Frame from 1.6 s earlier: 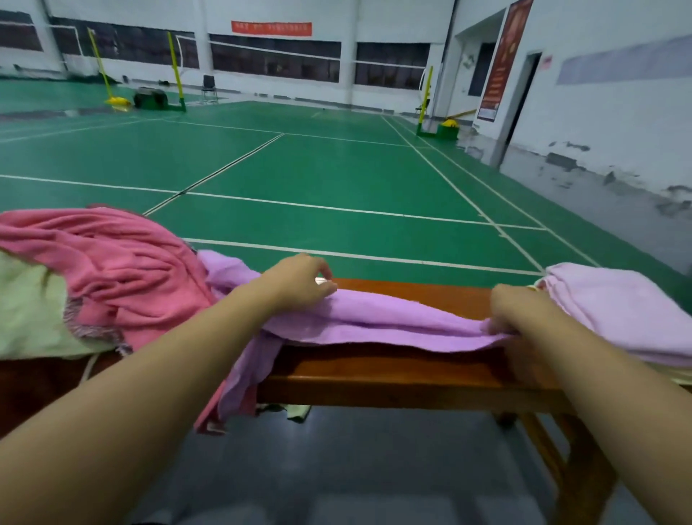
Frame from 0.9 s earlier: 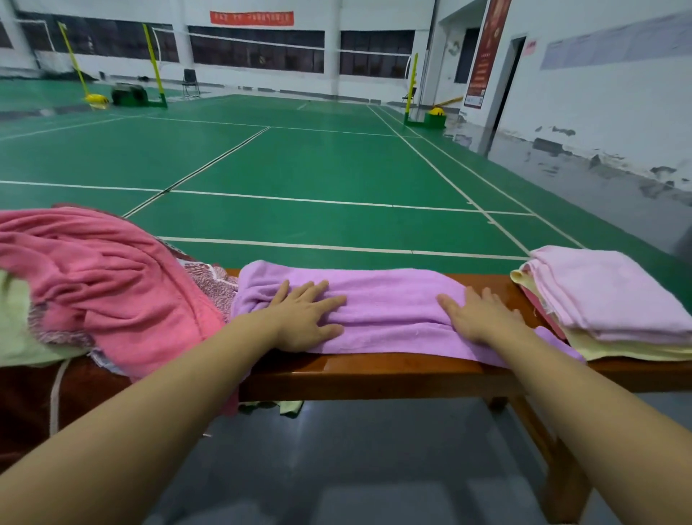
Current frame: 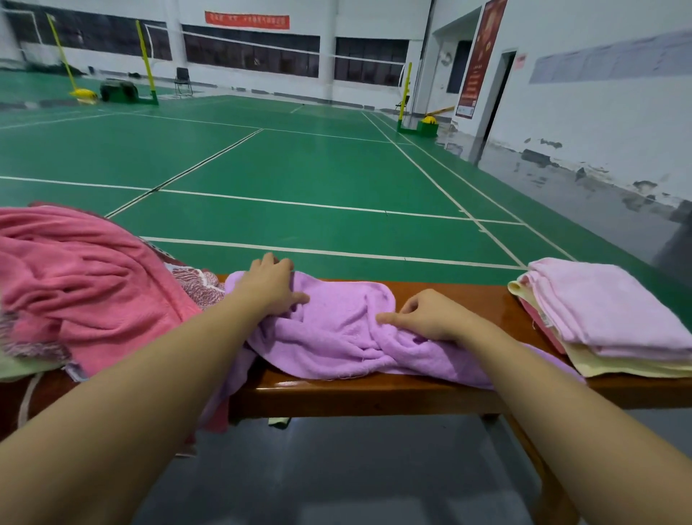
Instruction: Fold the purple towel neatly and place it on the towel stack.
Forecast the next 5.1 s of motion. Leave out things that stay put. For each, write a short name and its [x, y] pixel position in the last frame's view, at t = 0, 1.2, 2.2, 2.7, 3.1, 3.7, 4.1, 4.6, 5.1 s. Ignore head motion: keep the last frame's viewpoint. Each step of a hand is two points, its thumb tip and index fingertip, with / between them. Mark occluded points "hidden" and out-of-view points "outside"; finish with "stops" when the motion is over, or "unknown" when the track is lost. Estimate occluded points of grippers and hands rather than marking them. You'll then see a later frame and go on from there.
purple towel: [348, 330] [362, 311] [360, 184] [359, 302] [359, 324] [340, 362] [309, 337] [309, 341] [299, 334]
left hand: [306, 297]/[287, 274] [234, 242]/[197, 261] [229, 107]/[202, 129] [244, 298]/[184, 310] [246, 336]/[193, 357] [399, 338]/[376, 351] [547, 354]/[543, 358] [539, 356]/[513, 354] [487, 310]/[463, 321]
right hand: [377, 317]/[410, 337] [476, 261]/[482, 275] [524, 156]/[530, 171] [505, 327]/[533, 341] [527, 345]/[556, 374] [499, 286]/[505, 313] [491, 288]/[500, 308] [483, 278]/[491, 294] [494, 255]/[498, 252]

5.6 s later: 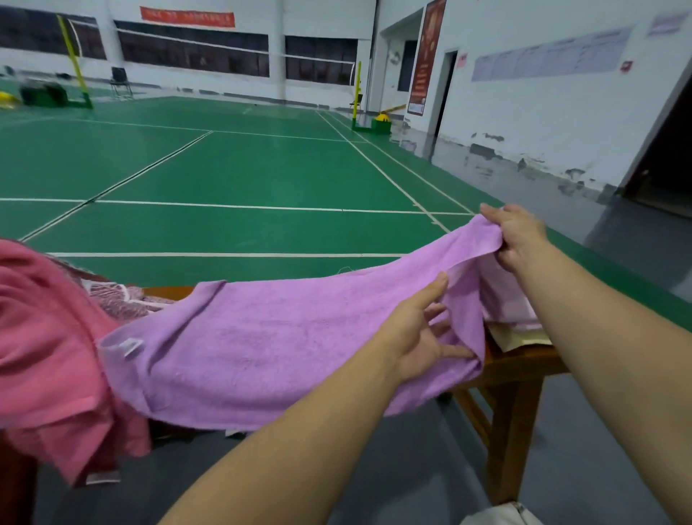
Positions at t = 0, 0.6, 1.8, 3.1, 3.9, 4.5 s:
purple towel: [303, 341] [320, 358] [276, 350] [273, 315] [301, 323] [315, 339]
left hand: [451, 279]/[459, 293] [289, 275]/[321, 273] [196, 308]/[165, 312] [181, 252]/[169, 228] [221, 275]/[231, 256] [293, 331]/[290, 317]
right hand: [472, 208]/[493, 208] [304, 224]/[313, 229] [354, 312]/[376, 330] [365, 260]/[372, 255] [379, 276]/[396, 245] [371, 317]/[370, 311]

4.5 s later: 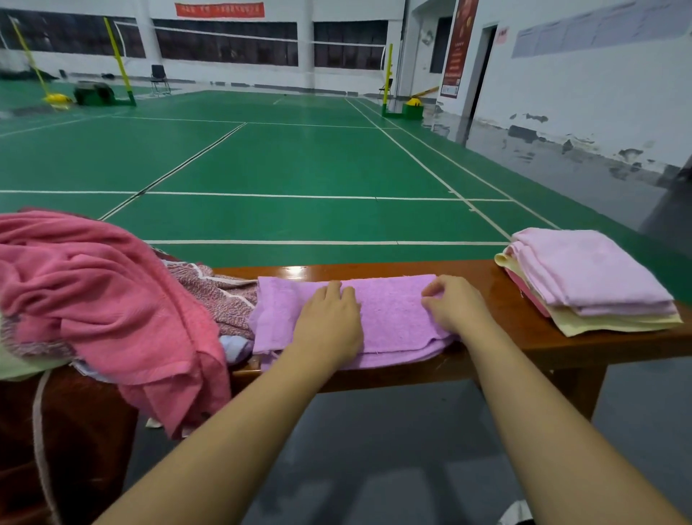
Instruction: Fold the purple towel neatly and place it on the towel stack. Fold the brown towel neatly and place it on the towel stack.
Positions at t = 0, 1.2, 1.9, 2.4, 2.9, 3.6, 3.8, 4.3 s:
purple towel: [373, 317] [366, 322] [379, 311] [405, 267] [518, 239] [593, 246] [575, 256] [575, 256]
brown speckled towel: [216, 297] [216, 297] [216, 297] [216, 297] [216, 297] [216, 297] [216, 297] [272, 309]
left hand: [353, 308]/[347, 296] [310, 267]/[316, 282] [362, 283]/[354, 285] [377, 249]/[385, 265] [469, 248]/[444, 233] [557, 263]/[538, 240] [504, 252]/[479, 231] [261, 264]/[252, 251]
right hand: [426, 297]/[425, 292] [339, 263]/[344, 244] [401, 284]/[406, 297] [419, 232]/[412, 243] [530, 203]/[541, 200] [582, 241]/[585, 235] [535, 218]/[539, 207] [274, 253]/[289, 277]

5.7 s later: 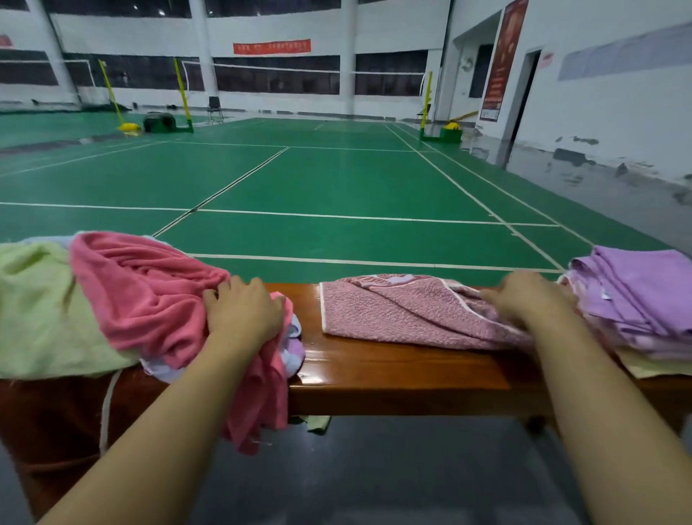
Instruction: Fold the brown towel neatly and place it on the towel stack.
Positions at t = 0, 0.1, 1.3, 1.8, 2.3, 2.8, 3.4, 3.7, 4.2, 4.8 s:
brown speckled towel: [416, 312] [412, 311] [422, 338] [417, 329] [412, 303] [406, 269] [462, 181] [421, 264] [422, 217] [392, 282]
left hand: [276, 294]/[253, 293] [301, 288]/[279, 287] [419, 319]/[400, 337] [374, 270]/[355, 274] [366, 281]/[337, 284] [358, 212]/[337, 213] [368, 54]/[300, 91] [363, 164]/[309, 169] [340, 138]/[306, 140] [299, 238]/[270, 236]
right hand: [476, 292]/[499, 307] [449, 286]/[471, 303] [431, 319]/[462, 330] [471, 312]/[480, 325] [474, 258]/[496, 275] [507, 209]/[532, 241] [691, 58]/outside [525, 167]/[559, 186] [514, 126]/[553, 135] [484, 280]/[518, 300]

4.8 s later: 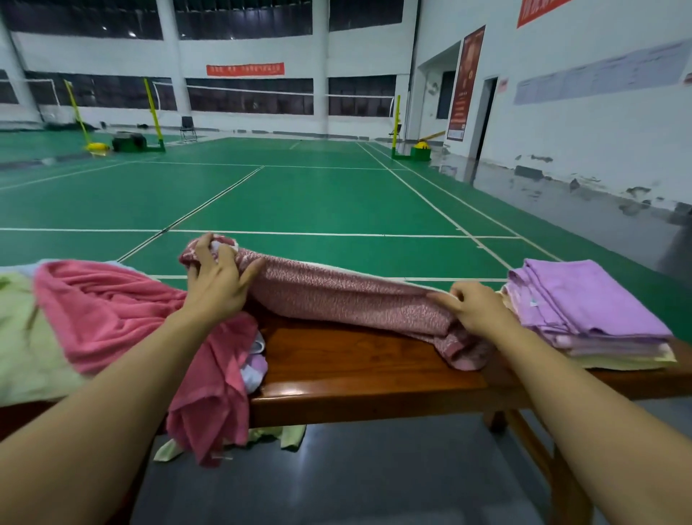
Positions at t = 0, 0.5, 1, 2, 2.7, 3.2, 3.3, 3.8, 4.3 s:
brown speckled towel: [351, 298] [347, 267] [341, 281] [338, 353] [328, 352] [335, 343] [349, 345] [373, 348] [331, 346]
left hand: [259, 260]/[232, 259] [258, 228]/[227, 227] [249, 276]/[224, 284] [493, 368]/[489, 364] [482, 334]/[468, 345] [475, 290]/[484, 312] [497, 282]/[506, 316] [501, 294]/[509, 318] [293, 290]/[306, 292]
right hand: [426, 293]/[457, 309] [424, 213]/[444, 246] [442, 265]/[471, 285] [464, 314]/[483, 318] [459, 288]/[470, 306] [541, 242]/[510, 245] [553, 240]/[520, 242] [523, 230]/[498, 241] [309, 242]/[295, 262]

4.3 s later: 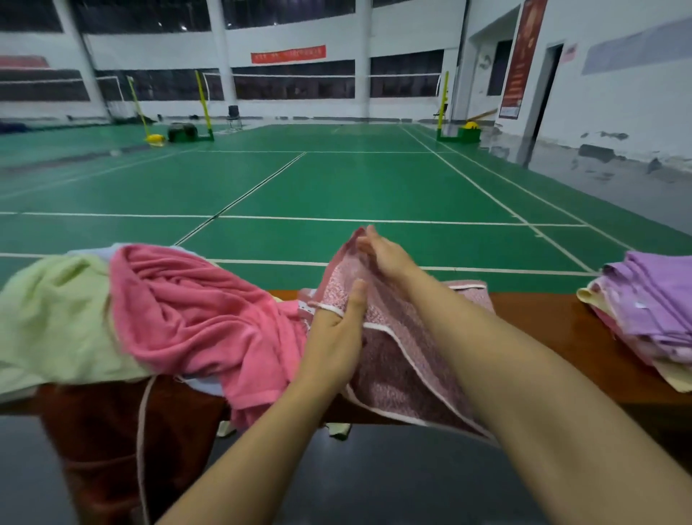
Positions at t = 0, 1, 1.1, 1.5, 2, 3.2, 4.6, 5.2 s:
brown speckled towel: [395, 341] [433, 342] [434, 342] [415, 342] [410, 337] [406, 349] [398, 348] [394, 337]
left hand: [361, 280]/[372, 282] [356, 353]/[340, 326] [346, 352]/[333, 329] [280, 309]/[281, 312] [286, 334]/[292, 306] [367, 329]/[350, 322] [362, 406]/[371, 376] [357, 380]/[355, 367]
right hand: [369, 228]/[352, 249] [363, 301]/[376, 341] [372, 298]/[384, 340] [333, 324]/[318, 344] [345, 325]/[340, 324] [467, 260]/[467, 269] [426, 441]/[437, 394] [485, 388]/[481, 380]

